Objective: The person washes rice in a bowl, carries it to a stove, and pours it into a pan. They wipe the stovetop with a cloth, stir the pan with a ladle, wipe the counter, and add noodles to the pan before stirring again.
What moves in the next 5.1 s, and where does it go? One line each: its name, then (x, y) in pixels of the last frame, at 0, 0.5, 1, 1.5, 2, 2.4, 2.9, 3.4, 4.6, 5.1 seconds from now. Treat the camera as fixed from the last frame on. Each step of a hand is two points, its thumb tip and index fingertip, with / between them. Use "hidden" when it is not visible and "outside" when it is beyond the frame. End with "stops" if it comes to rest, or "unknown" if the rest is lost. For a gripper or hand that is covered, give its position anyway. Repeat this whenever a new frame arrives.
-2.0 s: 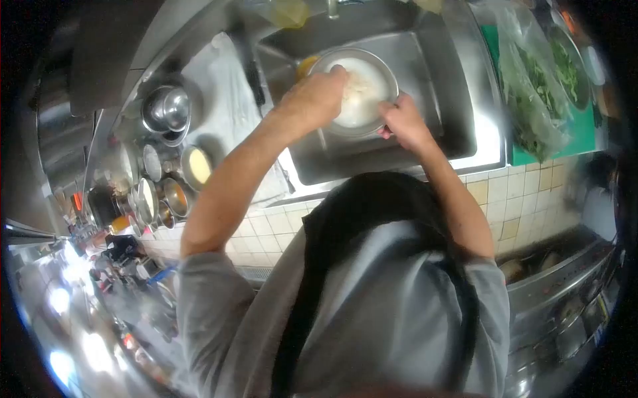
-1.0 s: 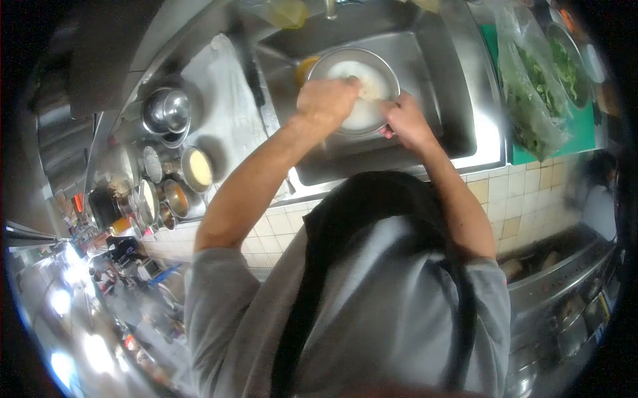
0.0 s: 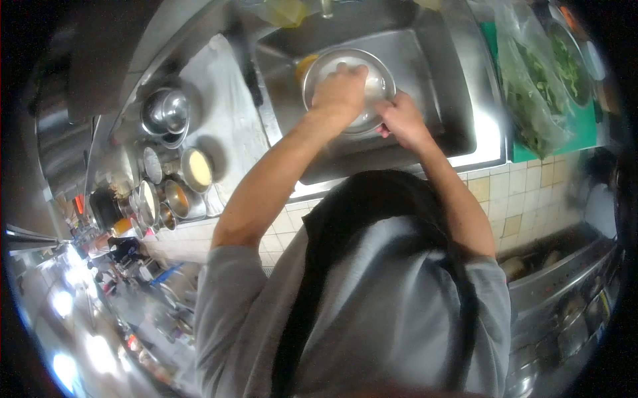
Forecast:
left hand: (360, 93)/(358, 73) (343, 90)/(353, 75) (342, 82)/(354, 60) (353, 87)/(364, 74) (356, 102)/(359, 73) (358, 87)/(336, 80) (340, 96)/(358, 64) (343, 94)/(342, 85) (352, 95)/(358, 80) (348, 92)/(344, 83)

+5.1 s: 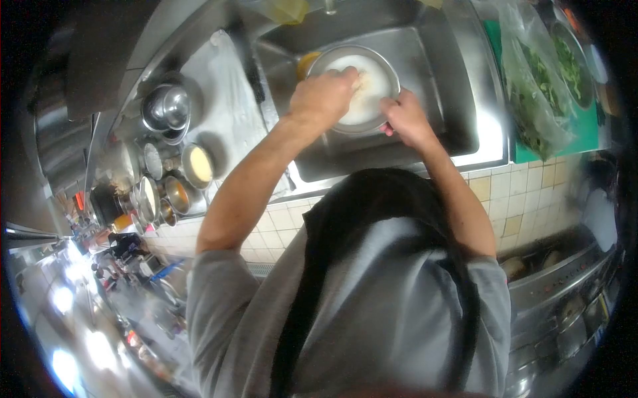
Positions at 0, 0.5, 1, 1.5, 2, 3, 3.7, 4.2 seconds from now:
steel mixing bowl: (354, 89) (356, 88) (353, 92) (353, 90) (355, 89) (381, 86) (401, 70) (396, 69)
left hand: (350, 89)/(347, 80) (346, 83)/(347, 73) (353, 88)/(361, 75) (349, 89)/(359, 78) (347, 87)/(354, 69) (397, 86)/(386, 70) (424, 79)/(407, 52) (428, 80)/(410, 46)
right hand: (383, 100)/(378, 99) (383, 101)/(379, 95) (384, 102)/(380, 101) (383, 103)/(380, 96) (383, 102)/(379, 95) (404, 97)/(402, 98) (423, 76)/(426, 73) (413, 75)/(424, 66)

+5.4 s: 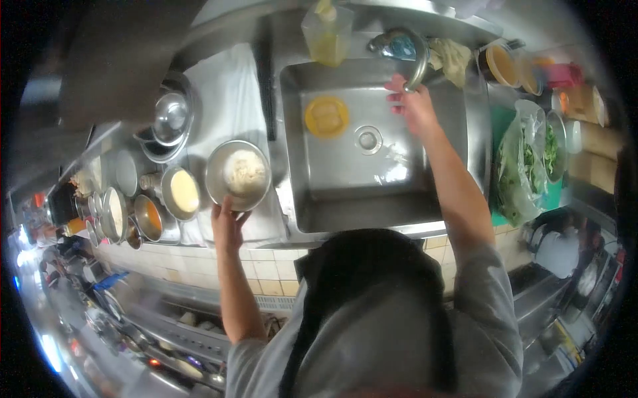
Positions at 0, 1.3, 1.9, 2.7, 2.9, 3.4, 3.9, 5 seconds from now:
steel mixing bowl: (238, 175) (236, 177) (236, 177) (236, 177) (236, 177) (236, 177) (239, 194) (288, 380)
left hand: (231, 198)/(228, 192) (404, 99)/(383, 73) (373, 93)/(370, 82) (384, 108)/(380, 85) (372, 141)/(373, 124) (265, 208)/(276, 207) (235, 219)/(247, 218) (303, 381)/(302, 375)
right hand: (397, 79)/(393, 80) (390, 86)/(375, 75) (384, 109)/(370, 89) (383, 131)/(374, 106) (408, 112)/(402, 87) (390, 85)/(389, 55) (399, 154)/(396, 132) (277, 300)/(273, 289)

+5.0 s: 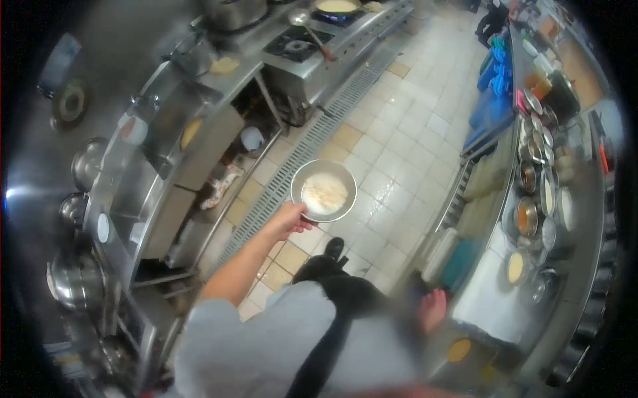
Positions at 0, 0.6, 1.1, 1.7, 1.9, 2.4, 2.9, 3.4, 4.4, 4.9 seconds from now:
steel mixing bowl: (324, 190) (356, 67) (364, 11) outside outside outside (447, 32) (508, 138) (510, 276) (505, 311)
left hand: (306, 210)/(312, 211) (339, 81)/(343, 88) (350, 21)/(352, 25) outside outside outside (438, 28)/(437, 31) (498, 123)/(494, 124) (513, 260)/(507, 257) (513, 298)/(507, 294)
right hand: (440, 294)/(442, 291) (447, 234)/(445, 233) (476, 137)/(476, 138) (444, 100)/(447, 104) (439, 84)/(443, 89) (425, 99)/(430, 104) (416, 185)/(420, 194) (381, 258)/(377, 259) (365, 359)/(365, 357) (429, 394)/(428, 390)

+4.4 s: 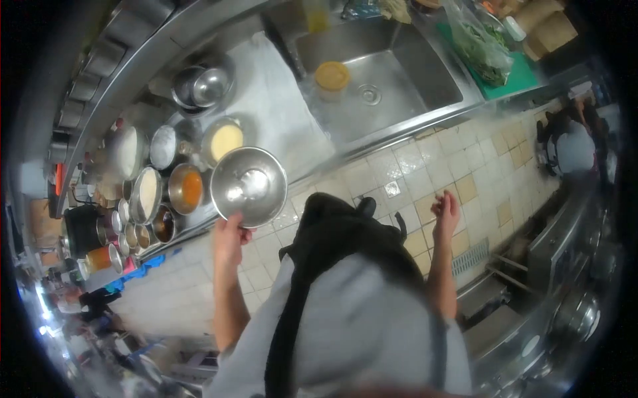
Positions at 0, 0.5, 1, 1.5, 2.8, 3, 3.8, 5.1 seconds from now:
steel mixing bowl: (248, 186) (273, 135) (298, 110) (348, 82) (367, 46) (372, 41) (381, 47) (382, 32)
left hand: (240, 213)/(246, 218) (257, 154)/(261, 160) (295, 123)/(290, 129) (344, 82)/(336, 90) (364, 32)/(368, 34) (361, 25)/(356, 30) (378, 32)/(383, 30) (374, 41)/(369, 45)
right hand: (448, 196)/(445, 192) (418, 91)/(413, 90) (382, 27)/(378, 33) (364, 12)/(363, 16) (393, 44)/(386, 54) (397, 41)/(388, 53) (402, 50)/(397, 46) (400, 35)/(402, 28)

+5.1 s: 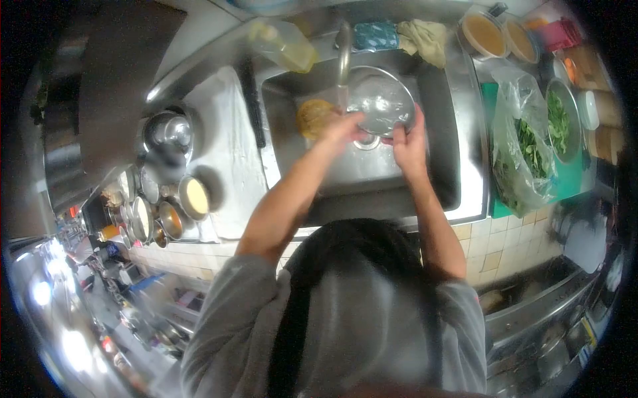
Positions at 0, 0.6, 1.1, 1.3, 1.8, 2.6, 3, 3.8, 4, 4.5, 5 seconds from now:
steel mixing bowl: (377, 101) (385, 102) (386, 106) (382, 107) (395, 127) (372, 169) (323, 173) (271, 194) (257, 195) (241, 177) (160, 152)
stack of small steel bowls: (172, 133) (172, 133) (172, 133) (172, 133) (172, 133) (172, 133) (172, 133) (166, 144) (173, 136) (177, 135) (138, 156)
left hand: (361, 114)/(357, 112) (367, 113)/(362, 107) (352, 113)/(355, 102) (356, 111)/(357, 99) (347, 71)/(350, 44) (296, 168)/(296, 155) (168, 168)/(162, 166) (155, 154)/(149, 149) (160, 143)/(150, 140) (160, 134)/(157, 127) (124, 168)/(127, 166)
right hand: (398, 123)/(411, 103) (404, 124)/(417, 102) (394, 136)/(392, 124) (394, 135)/(398, 118) (413, 152)/(427, 129) (400, 179)/(399, 153) (340, 181)/(345, 162) (281, 200)/(285, 189) (267, 202)/(271, 188) (246, 185)/(254, 172) (170, 163)/(181, 147)

